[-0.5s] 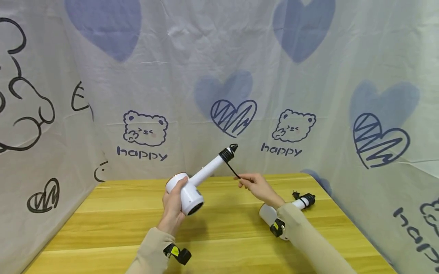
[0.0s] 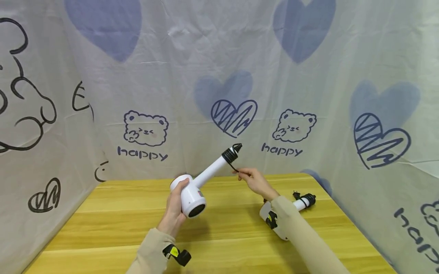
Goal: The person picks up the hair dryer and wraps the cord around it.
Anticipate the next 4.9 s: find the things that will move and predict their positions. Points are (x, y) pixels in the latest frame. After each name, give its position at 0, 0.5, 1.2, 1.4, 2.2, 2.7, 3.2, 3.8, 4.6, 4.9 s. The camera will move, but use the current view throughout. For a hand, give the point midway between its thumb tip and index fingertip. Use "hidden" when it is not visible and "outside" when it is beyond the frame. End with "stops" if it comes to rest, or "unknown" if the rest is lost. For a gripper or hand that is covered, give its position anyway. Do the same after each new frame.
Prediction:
white hair dryer with black cord: (200, 181) (204, 186) (204, 195) (202, 191) (197, 182) (194, 180) (191, 179) (196, 183) (202, 199) (200, 200)
left hand: (188, 178) (192, 182) (190, 183) (188, 181) (181, 175) (179, 176) (177, 175) (185, 179) (189, 186) (187, 188)
right hand: (234, 171) (247, 171) (236, 166) (236, 165) (229, 173) (228, 174) (231, 178) (238, 187) (237, 176) (231, 179)

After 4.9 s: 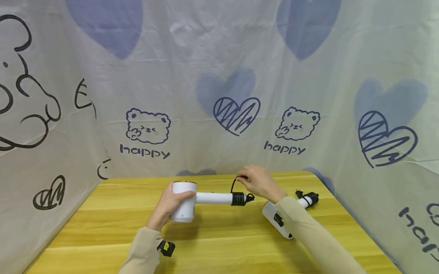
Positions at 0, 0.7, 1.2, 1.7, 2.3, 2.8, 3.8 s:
white hair dryer with black cord: (202, 198) (203, 191) (209, 193) (212, 195) (214, 199) (207, 202) (208, 207)
left hand: (189, 186) (189, 183) (196, 186) (195, 184) (202, 197) (192, 197) (188, 195)
right hand: (234, 178) (229, 180) (231, 182) (233, 185) (231, 194) (227, 193) (223, 190)

